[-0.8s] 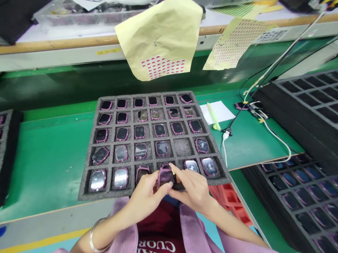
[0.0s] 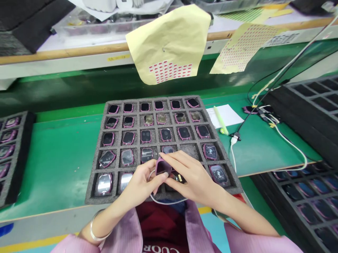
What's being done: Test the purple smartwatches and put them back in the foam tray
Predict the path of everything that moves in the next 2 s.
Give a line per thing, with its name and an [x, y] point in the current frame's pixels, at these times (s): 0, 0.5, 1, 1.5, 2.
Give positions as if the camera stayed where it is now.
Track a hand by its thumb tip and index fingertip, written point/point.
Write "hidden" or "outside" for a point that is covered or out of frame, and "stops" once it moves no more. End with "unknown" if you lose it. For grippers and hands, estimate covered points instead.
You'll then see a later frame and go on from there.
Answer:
left hand: [170, 172]/[168, 171] [165, 169]/[163, 172] [167, 172]/[168, 169] [161, 169]/[165, 172] [161, 172]/[166, 175]

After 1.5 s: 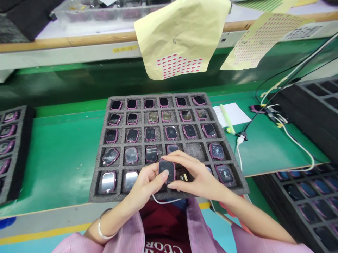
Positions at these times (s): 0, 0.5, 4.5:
right hand: [170, 181]/[162, 159] [175, 178]/[165, 160] [175, 168]/[168, 155]

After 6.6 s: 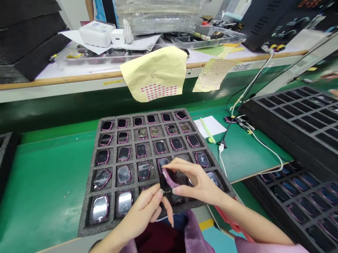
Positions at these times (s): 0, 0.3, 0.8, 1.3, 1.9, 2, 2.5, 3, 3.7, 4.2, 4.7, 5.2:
black charging dock with white cable: [165, 188] [158, 189] [145, 181] [148, 183] [145, 185] hidden hidden hidden hidden hidden hidden [127, 179]
purple smartwatch: [170, 178] [205, 143] [212, 143] [210, 145] stops
purple smartwatch: [163, 163] [163, 163] [163, 163] [161, 166] [148, 186] [144, 184] [147, 183] [149, 180] [149, 186] [149, 186] [148, 187] [161, 165]
left hand: [165, 188]/[174, 194] [157, 191]/[164, 200] [149, 188]/[154, 185] [152, 189]/[157, 185] [157, 205]/[157, 183] [157, 204]/[157, 182] [154, 187]/[157, 183] [157, 184]/[158, 184] [156, 188]/[158, 185] [155, 191]/[158, 184] [155, 191]/[158, 188] [133, 185]/[137, 182]
right hand: [171, 191]/[163, 169] [202, 150]/[200, 137] [211, 148]/[205, 139] [168, 171]/[161, 166] [157, 189]/[145, 175] [154, 190]/[141, 179] [153, 191]/[142, 178] [154, 189]/[144, 173] [153, 195]/[144, 177] [153, 196]/[145, 178] [152, 196]/[144, 178] [164, 170]/[158, 158]

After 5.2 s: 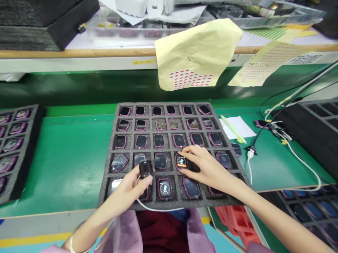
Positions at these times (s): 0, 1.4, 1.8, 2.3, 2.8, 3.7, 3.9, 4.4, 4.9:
purple smartwatch: [160, 161] [144, 170] [143, 172] [143, 175] [141, 173] stops
left hand: [153, 176]/[155, 173] [145, 174]/[143, 176] [145, 176]/[143, 178] [144, 181]/[138, 184] [142, 178]/[135, 182] [144, 179]/[139, 182] [144, 179]/[140, 182] [144, 180]/[143, 181] [143, 179]/[143, 178]
right hand: [183, 166]/[178, 153] [144, 176]/[137, 161] [144, 179]/[137, 162] [142, 186]/[135, 163] [141, 183]/[135, 162] stops

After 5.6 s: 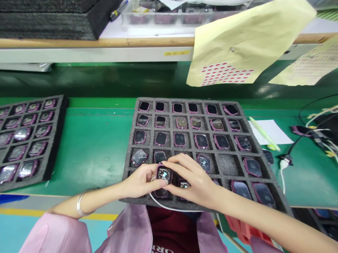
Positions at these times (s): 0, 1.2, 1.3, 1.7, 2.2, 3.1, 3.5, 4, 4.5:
black charging dock with white cable: hidden hidden hidden hidden [165, 165] [151, 166] hidden hidden hidden
purple smartwatch: [164, 175] [173, 181] [173, 188] [170, 174] [184, 160] [182, 158] stops
purple smartwatch: [160, 157] [160, 157] [160, 157] [160, 157] [160, 157] [164, 163] [152, 169] [153, 171] [155, 170]
left hand: [169, 181]/[166, 179] [175, 189]/[175, 189] [174, 198]/[175, 196] [175, 180]/[170, 180] [173, 181]/[172, 168] [160, 187]/[160, 168] [158, 173]/[160, 165] [156, 174]/[159, 168] [159, 177]/[160, 168]
right hand: [165, 182]/[162, 163] [182, 185]/[170, 174] [184, 192]/[171, 181] [174, 188]/[167, 163] [181, 170]/[178, 154] [167, 168]/[157, 157] [157, 174]/[147, 162] [155, 179]/[148, 163] [159, 178]/[152, 162]

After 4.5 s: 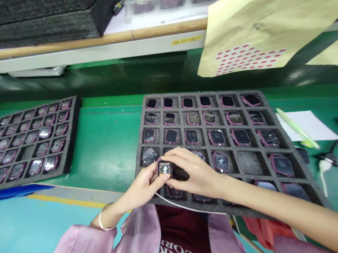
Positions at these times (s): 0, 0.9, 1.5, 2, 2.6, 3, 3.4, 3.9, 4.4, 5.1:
black charging dock with white cable: hidden [135, 163] hidden hidden hidden hidden [142, 174] [157, 157] [153, 143] hidden
purple smartwatch: [165, 169] hidden hidden hidden hidden hidden [178, 160] stops
purple smartwatch: [149, 157] [148, 155] [148, 166] [152, 169] [153, 169] [152, 170] [149, 153] [144, 152] hidden hidden
purple smartwatch: [149, 136] [149, 136] [149, 136] [149, 136] [149, 136] [149, 136] [149, 136] [148, 136] [162, 130] [157, 148]
left hand: [169, 177]/[170, 167] [143, 169]/[140, 161] [157, 168]/[159, 162] [157, 170]/[160, 168] [159, 171]/[160, 171] [158, 172]/[159, 172] [149, 180]/[149, 173] [163, 174]/[165, 157] [163, 160]/[161, 148] [162, 150]/[161, 151]
right hand: [168, 177]/[162, 161] [148, 159]/[154, 154] [153, 170]/[147, 163] [155, 174]/[150, 162] [155, 178]/[151, 163] [154, 181]/[151, 164] [152, 162]/[150, 149] [150, 140]/[150, 132] [159, 137]/[153, 124] [159, 153]/[153, 142]

